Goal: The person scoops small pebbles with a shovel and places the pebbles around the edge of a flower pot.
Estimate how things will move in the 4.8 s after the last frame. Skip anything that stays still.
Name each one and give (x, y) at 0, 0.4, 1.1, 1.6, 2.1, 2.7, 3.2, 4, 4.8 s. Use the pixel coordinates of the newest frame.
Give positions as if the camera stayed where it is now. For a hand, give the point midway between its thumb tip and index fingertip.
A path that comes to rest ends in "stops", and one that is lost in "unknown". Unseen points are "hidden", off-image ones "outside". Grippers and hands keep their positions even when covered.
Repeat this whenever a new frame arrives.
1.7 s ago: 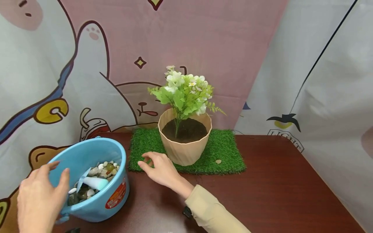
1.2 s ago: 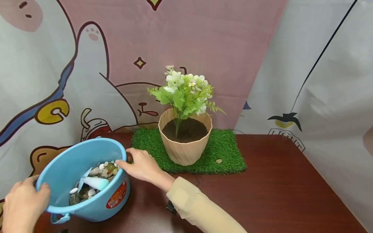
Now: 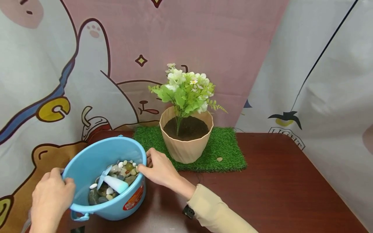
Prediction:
blue plastic bucket: (105, 177) (116, 178) (136, 182) (150, 185) (162, 188) (178, 189) (188, 188) stops
small light blue shovel: (111, 181) (111, 181) (111, 181) (111, 181) (111, 181) (111, 181) (111, 181) (177, 185) (186, 171)
left hand: (64, 177) (75, 176) (100, 178) (114, 179) (127, 181) (145, 177) (156, 171) stops
right hand: (145, 163) (155, 166) (177, 174) (190, 180) (203, 187) (219, 192) (228, 192) (186, 202) (206, 168)

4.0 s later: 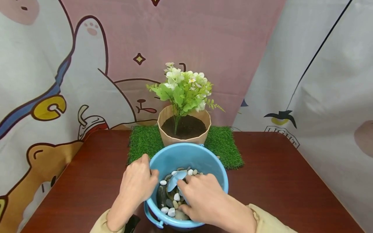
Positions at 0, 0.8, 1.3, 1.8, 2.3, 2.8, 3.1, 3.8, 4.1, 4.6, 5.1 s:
small light blue shovel: (178, 181) (188, 167) (197, 165) (197, 163) (198, 169) (194, 173) (193, 173) (185, 180) (184, 182) (193, 170) (207, 150)
beige oval pebble: hidden hidden (187, 181) (187, 181) (185, 183) (183, 186) (182, 186) (165, 196) (164, 196) (173, 178) (187, 153)
right hand: (186, 199) (205, 165) (212, 161) (210, 158) (210, 159) (209, 166) (209, 166) (202, 175) (199, 177) (211, 166) (226, 149)

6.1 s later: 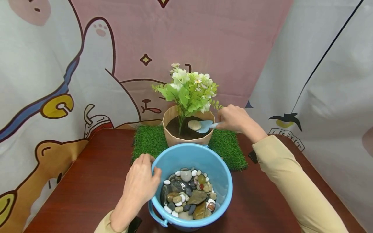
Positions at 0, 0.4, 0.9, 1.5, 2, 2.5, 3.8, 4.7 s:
small light blue shovel: (210, 126) (208, 124) (210, 119) (217, 127) (217, 146) (210, 165) (196, 174) (192, 182)
beige oval pebble: (194, 125) (193, 124) (187, 130) stops
right hand: (222, 127) (219, 125) (220, 123) (232, 129) (236, 146) (226, 160) (206, 168) (203, 173)

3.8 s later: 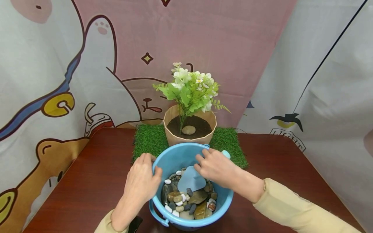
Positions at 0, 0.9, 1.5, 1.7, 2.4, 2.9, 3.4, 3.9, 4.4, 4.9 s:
small light blue shovel: (197, 174) (193, 181) (192, 189) (192, 188) (189, 180) (198, 168) (208, 157) (215, 144) (216, 132) (215, 127)
brown oval pebble: (174, 196) (174, 196) (172, 200) (172, 201) (166, 188) (176, 169) (185, 157) (193, 139) (197, 126) (196, 120)
right hand: (208, 168) (204, 173) (202, 181) (202, 179) (204, 175) (216, 164) (225, 156) (232, 143) (233, 133) (229, 128)

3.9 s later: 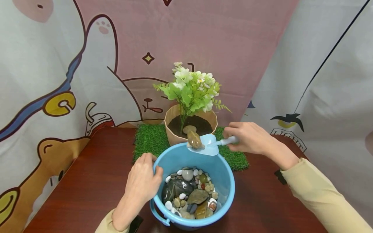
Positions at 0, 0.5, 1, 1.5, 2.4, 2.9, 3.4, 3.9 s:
small light blue shovel: (216, 144) (217, 132) (216, 127) (212, 124) (208, 118) (211, 116) (220, 123) (215, 142)
brown oval pebble: (194, 139) (198, 126) (198, 120) (197, 118) hidden hidden (200, 119) (200, 119)
right hand: (233, 143) (234, 133) (230, 128) (224, 125) (224, 116) (226, 113) (233, 122) (231, 138)

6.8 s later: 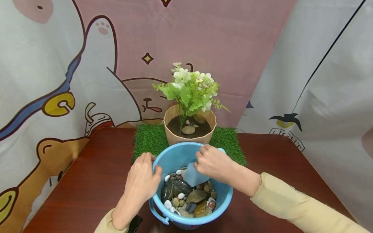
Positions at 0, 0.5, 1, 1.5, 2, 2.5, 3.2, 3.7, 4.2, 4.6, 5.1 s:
small light blue shovel: (199, 173) (194, 175) (192, 177) (192, 173) (201, 163) (210, 150) (216, 136) (213, 128) (210, 124) (208, 122) (203, 123)
large dark gray stone: (177, 187) (177, 189) (177, 191) (174, 184) (183, 170) (191, 151) (198, 134) (196, 125) (195, 121) (193, 119) (192, 119)
right hand: (207, 163) (202, 167) (203, 171) (205, 169) (214, 160) (225, 148) (230, 137) (228, 129) (222, 126) (218, 124) (214, 124)

